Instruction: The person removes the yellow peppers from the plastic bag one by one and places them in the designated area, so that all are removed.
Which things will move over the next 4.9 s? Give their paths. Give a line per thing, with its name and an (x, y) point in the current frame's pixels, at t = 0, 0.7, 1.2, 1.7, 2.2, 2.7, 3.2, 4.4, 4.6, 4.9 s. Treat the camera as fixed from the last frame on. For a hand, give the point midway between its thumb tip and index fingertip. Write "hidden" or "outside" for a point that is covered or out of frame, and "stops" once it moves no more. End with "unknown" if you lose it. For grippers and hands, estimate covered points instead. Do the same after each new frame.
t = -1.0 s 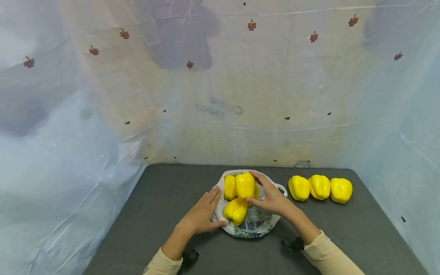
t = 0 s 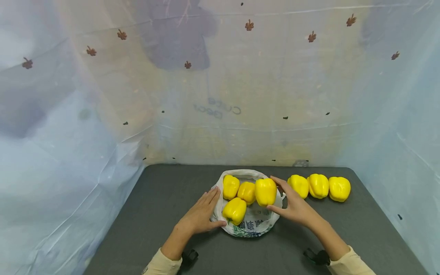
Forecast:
yellow bell pepper: (265, 192) (282, 197) (293, 204) (300, 209) stops
right hand: (267, 192) (284, 199) (295, 205) (302, 209) (304, 210) (304, 209) (305, 209) (285, 196) (278, 195) (270, 195)

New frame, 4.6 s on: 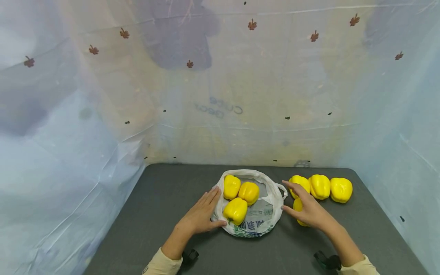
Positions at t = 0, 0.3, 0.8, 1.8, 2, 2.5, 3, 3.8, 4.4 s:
yellow bell pepper: (249, 192) (249, 192) (249, 192) (249, 191) (249, 191) (250, 191) (249, 191) (254, 194) (259, 193)
right hand: (280, 195) (271, 195) (260, 196) (252, 193) (251, 191) (250, 191) (250, 191) (254, 192) (260, 192)

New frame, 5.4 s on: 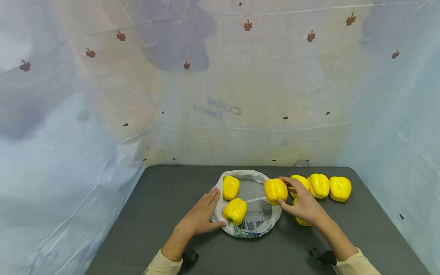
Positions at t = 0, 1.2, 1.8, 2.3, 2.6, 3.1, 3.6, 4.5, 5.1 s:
yellow bell pepper: (276, 191) (307, 194) (323, 197) (330, 202) (330, 206) (328, 209) stops
right hand: (276, 191) (308, 195) (325, 196) (332, 202) (332, 205) (329, 208) (328, 209) (328, 209) (317, 199)

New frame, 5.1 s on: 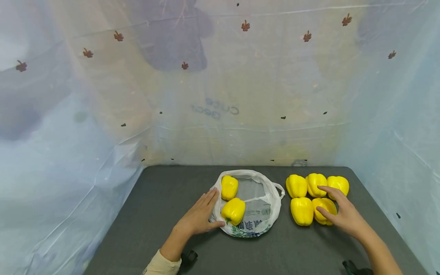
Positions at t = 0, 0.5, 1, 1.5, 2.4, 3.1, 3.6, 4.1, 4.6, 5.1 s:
yellow bell pepper: (234, 211) (234, 211) (234, 211) (234, 211) (234, 211) (234, 212) (237, 213) (239, 212) (246, 205) (258, 198)
right hand: (315, 199) (294, 195) (275, 195) (261, 198) (237, 208) (234, 210) (238, 211) (240, 213) (246, 205) (259, 200)

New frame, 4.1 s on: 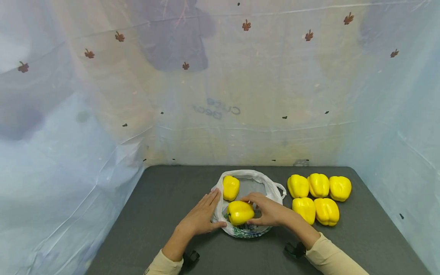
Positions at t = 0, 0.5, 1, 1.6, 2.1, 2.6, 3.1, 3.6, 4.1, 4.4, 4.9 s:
yellow bell pepper: (241, 212) (247, 205) (260, 198) (276, 193) (292, 191) (309, 188) (323, 188) (340, 191) (350, 198) (352, 204) (352, 208)
right hand: (241, 213) (247, 205) (260, 200) (277, 196) (294, 194) (310, 192) (325, 193) (344, 194) (355, 200) (357, 206) (358, 210)

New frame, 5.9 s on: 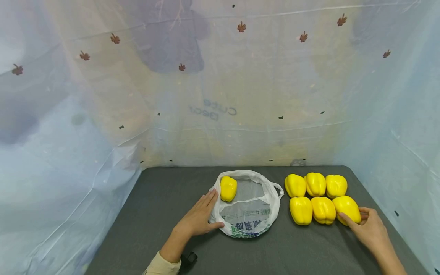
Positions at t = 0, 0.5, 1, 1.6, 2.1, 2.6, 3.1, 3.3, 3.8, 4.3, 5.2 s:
right hand: (352, 212) (354, 209) (352, 202) (333, 193) (313, 191) (293, 190) (275, 190) (269, 190) (255, 190) (242, 191) (229, 190)

